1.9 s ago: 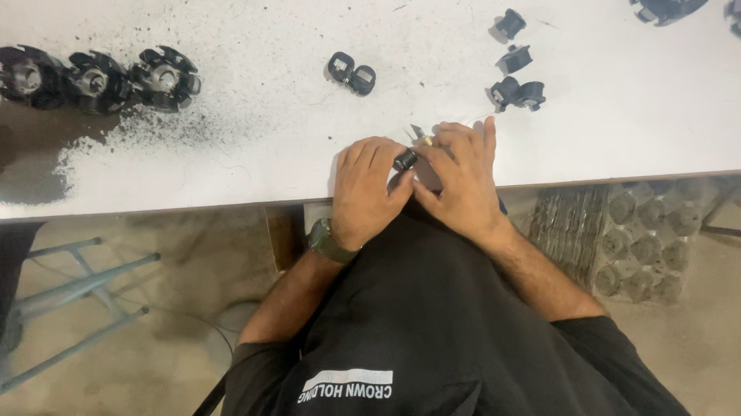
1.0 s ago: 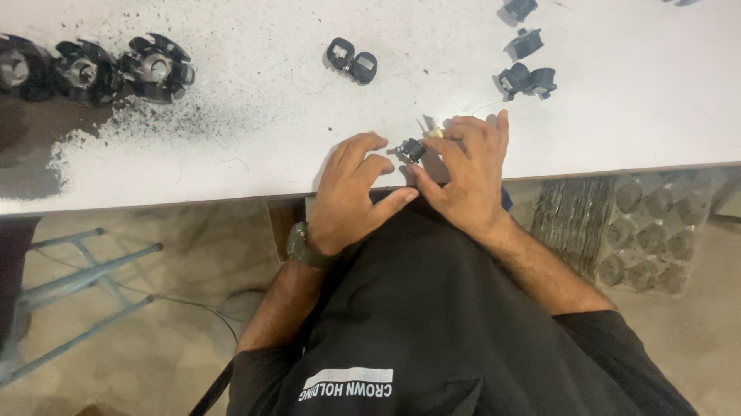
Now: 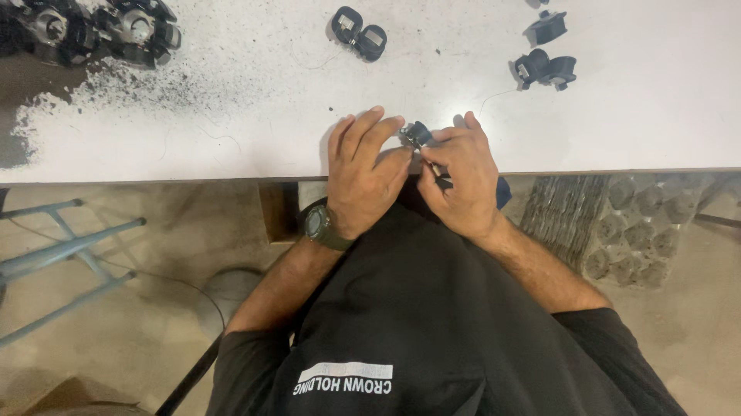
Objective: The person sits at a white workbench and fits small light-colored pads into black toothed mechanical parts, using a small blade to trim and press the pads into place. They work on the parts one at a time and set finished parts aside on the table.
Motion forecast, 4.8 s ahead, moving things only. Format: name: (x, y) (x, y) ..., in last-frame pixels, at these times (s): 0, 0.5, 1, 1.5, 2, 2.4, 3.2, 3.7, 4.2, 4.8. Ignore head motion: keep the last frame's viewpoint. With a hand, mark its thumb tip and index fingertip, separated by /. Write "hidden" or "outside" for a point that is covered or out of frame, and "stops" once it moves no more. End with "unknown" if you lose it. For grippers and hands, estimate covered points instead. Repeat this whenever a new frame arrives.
small blade with pale taped handle: (433, 168) (437, 171) (435, 170) (450, 119) (423, 108) (433, 118) (436, 120) (433, 125) (424, 165) (429, 167)
small black spool-shaped part: (416, 135) (415, 134) (412, 134) (400, 129) (408, 134) (410, 141) stops
left hand: (406, 156)/(405, 152) (403, 149)/(401, 143) (400, 150)/(401, 143) (388, 149)/(382, 127) (393, 142)/(395, 124) (392, 154)/(391, 144) (396, 160)/(392, 157) (383, 146)/(382, 134) (393, 160)/(387, 156) (398, 161)/(393, 155)
right hand: (427, 163)/(428, 152) (429, 164)/(429, 156) (426, 159)/(421, 155) (454, 140)/(443, 130) (409, 149)/(415, 117) (418, 156)/(426, 132) (414, 156)/(427, 134) (414, 161)/(424, 139) (424, 167)/(426, 153) (426, 160)/(422, 152)

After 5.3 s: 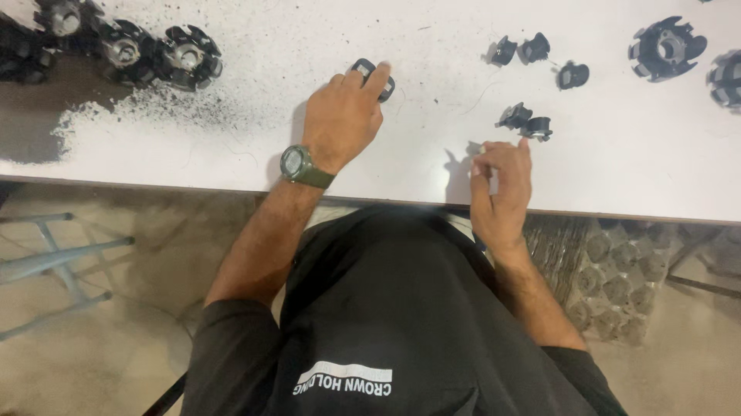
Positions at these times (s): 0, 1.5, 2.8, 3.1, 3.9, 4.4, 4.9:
small blade with pale taped handle: (478, 151) (447, 161) (432, 204) stops
small black spool-shaped part: (383, 88) (424, 172) stops
left hand: (372, 102)/(383, 64) (404, 184)/(406, 174) (409, 184)/(406, 181) (406, 188)/(406, 180) (399, 187)/(397, 180) (406, 178)/(405, 172) (401, 186)/(400, 183)
right hand: (479, 164)/(476, 158) (418, 189)/(436, 171) (424, 200)/(429, 191) stops

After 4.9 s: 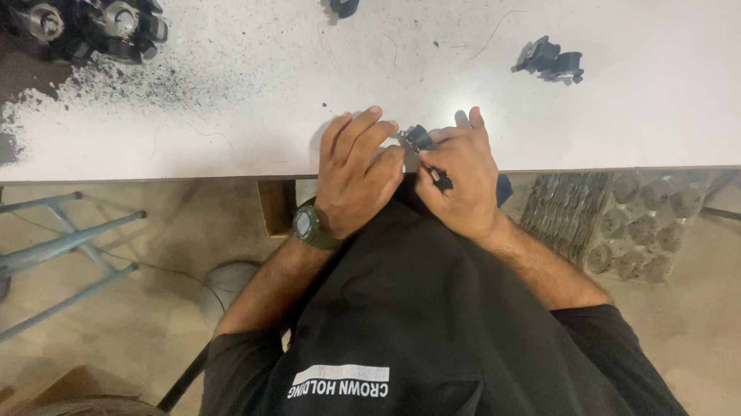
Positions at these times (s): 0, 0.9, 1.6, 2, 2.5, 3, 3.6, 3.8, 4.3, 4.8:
small blade with pale taped handle: (432, 170) (431, 175) (425, 165) (440, 111) (438, 119) (434, 122) (439, 164) (435, 169) (473, 121) (465, 105)
small black spool-shaped part: (417, 138) (413, 139) (412, 138) (415, 135) (414, 141) (413, 145) (422, 144) (422, 144) (452, 104) (498, 64)
small black spool-shaped part: (343, 5) (343, 5) (343, 5) (343, 5) (343, 5) (343, 5) (343, 5) (343, 5) (343, 5) (381, 48)
left hand: (398, 155)/(396, 153) (398, 150)/(397, 146) (397, 157)/(393, 148) (390, 144)/(389, 136) (400, 157)/(402, 146) (394, 152)/(390, 146) (405, 152)/(396, 148) (408, 157)/(398, 153) (381, 108)/(373, 94) (387, 64)/(382, 29)
right hand: (422, 165)/(427, 158) (424, 168)/(426, 166) (429, 161)/(421, 161) (416, 153)/(425, 123) (417, 160)/(424, 134) (418, 164)/(422, 138) (435, 162)/(439, 155) (430, 165)/(434, 157) (471, 126)/(477, 115) (469, 128)/(451, 115)

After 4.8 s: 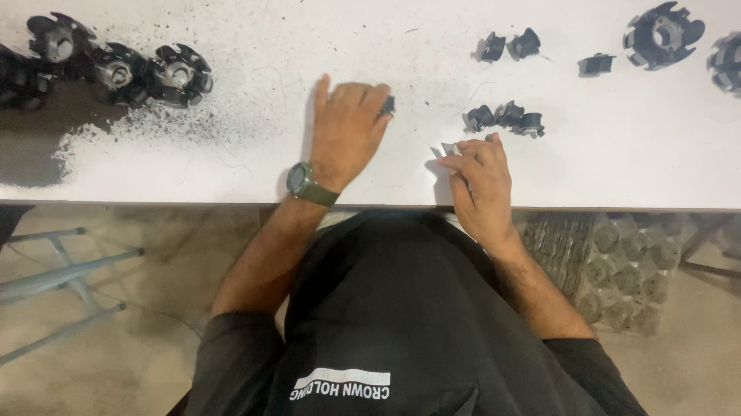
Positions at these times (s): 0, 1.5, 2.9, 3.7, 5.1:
small blade with pale taped handle: (454, 151) (435, 211) (432, 210) (423, 201) (425, 163)
small black spool-shaped part: (384, 105) (417, 181) (415, 180) (401, 184) (404, 181)
left hand: (389, 118)/(385, 91) (406, 193)/(405, 187) (400, 195)/(405, 185) (392, 198)/(398, 173) (382, 202)/(377, 183)
right hand: (458, 171)/(442, 159) (426, 205)/(428, 195) (426, 201)/(420, 197) (419, 204)/(418, 194) (403, 195)/(420, 177)

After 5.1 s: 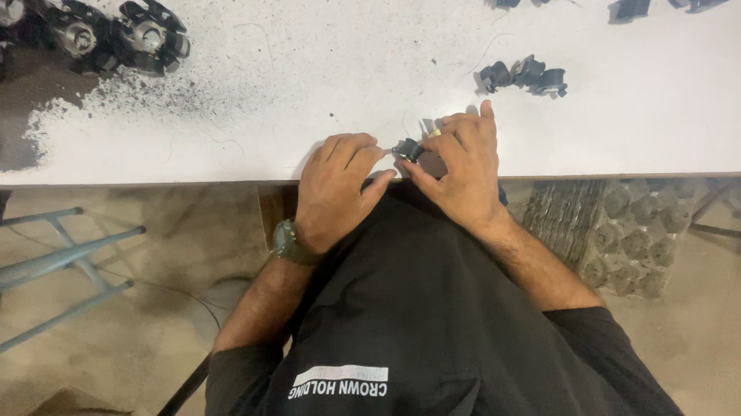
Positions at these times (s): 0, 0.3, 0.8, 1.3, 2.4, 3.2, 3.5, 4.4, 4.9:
small blade with pale taped handle: (432, 129) (434, 132) (430, 140) (428, 180) (470, 80) (350, 180) (443, 109) (496, 100) (436, 123)
black toothed wheel with metal hub: (152, 38) (152, 38) (152, 38) (152, 38) (152, 38) (147, 6) (218, 16) (397, 105) (396, 116)
left hand: (386, 175)/(380, 154) (391, 168)/(392, 157) (385, 166)/(384, 160) (404, 174)/(394, 169) (343, 140)/(338, 133) (195, 10)/outside (242, 63)/outside (389, 130)/(412, 39) (401, 119)/(391, 101)
right hand: (408, 165)/(426, 145) (409, 169)/(424, 149) (410, 177)/(424, 158) (423, 183)/(429, 169) (478, 87)/(483, 74) (352, 183)/(353, 172) (433, 114)/(425, 115) (488, 112)/(495, 107) (432, 131)/(446, 114)

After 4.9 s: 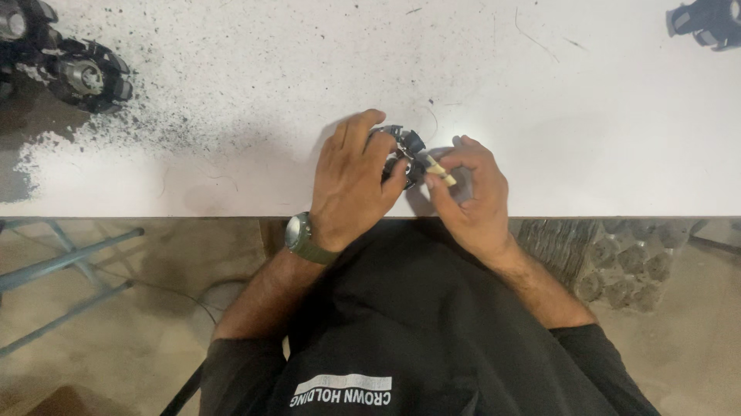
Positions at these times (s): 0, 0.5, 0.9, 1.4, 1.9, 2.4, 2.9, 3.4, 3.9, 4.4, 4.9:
small blade with pale taped handle: (438, 170) (425, 170) (427, 168) (428, 175) (430, 177) (428, 178) (429, 176) (438, 172) (438, 165) (428, 174) (421, 173)
left hand: (401, 164)/(392, 147) (397, 168)/(394, 159) (398, 159)/(393, 149) (400, 164)/(396, 153) (401, 166)/(394, 154) (404, 172)/(397, 162) (399, 161)/(394, 157) (391, 155)/(377, 139) (381, 153)/(379, 147) (385, 154)/(384, 144) (386, 157)/(381, 151)
right hand: (433, 176)/(448, 162) (421, 172)/(425, 164) (421, 170)/(428, 161) (423, 174)/(430, 165) (424, 175)/(431, 167) (422, 175)/(427, 167) (422, 174)/(425, 165) (430, 169)/(439, 162) (427, 161)/(437, 154) (420, 170)/(427, 163) (412, 171)/(418, 163)

